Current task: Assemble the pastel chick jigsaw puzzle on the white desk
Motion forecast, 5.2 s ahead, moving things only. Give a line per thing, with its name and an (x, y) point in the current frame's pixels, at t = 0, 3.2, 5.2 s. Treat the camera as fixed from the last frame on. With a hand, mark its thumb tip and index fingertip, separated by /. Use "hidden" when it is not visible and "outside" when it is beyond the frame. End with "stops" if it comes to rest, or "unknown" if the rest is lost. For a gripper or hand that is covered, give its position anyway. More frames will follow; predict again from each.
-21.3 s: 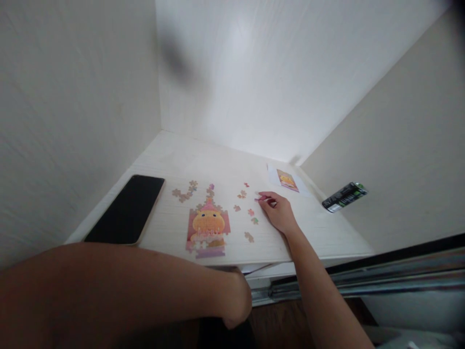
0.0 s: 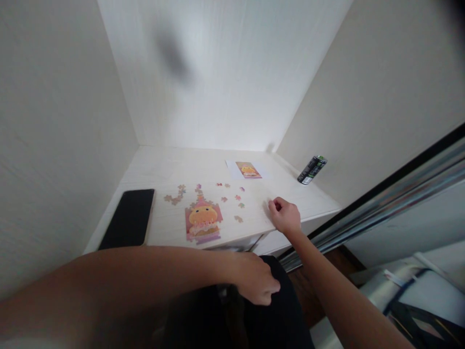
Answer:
dark pink and white puzzle piece: (219, 184) (219, 221) (221, 221)
right hand: (271, 202)/(271, 209) (225, 227)/(217, 223) (251, 211)/(247, 203)

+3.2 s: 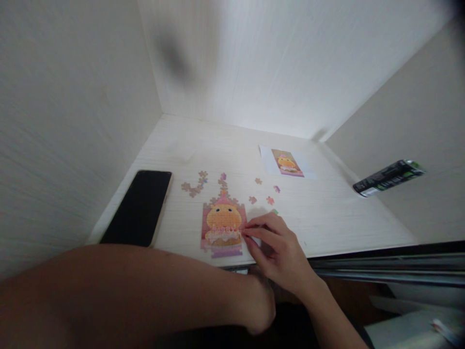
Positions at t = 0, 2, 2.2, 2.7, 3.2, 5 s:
light pink puzzle piece: (270, 201) (270, 201) (270, 201) (271, 199) (269, 201) (246, 240)
right hand: (251, 241)/(241, 235) (287, 224)/(283, 212) (284, 219)/(282, 204) (275, 203)/(270, 197) (271, 203)/(269, 203) (250, 238)/(245, 242)

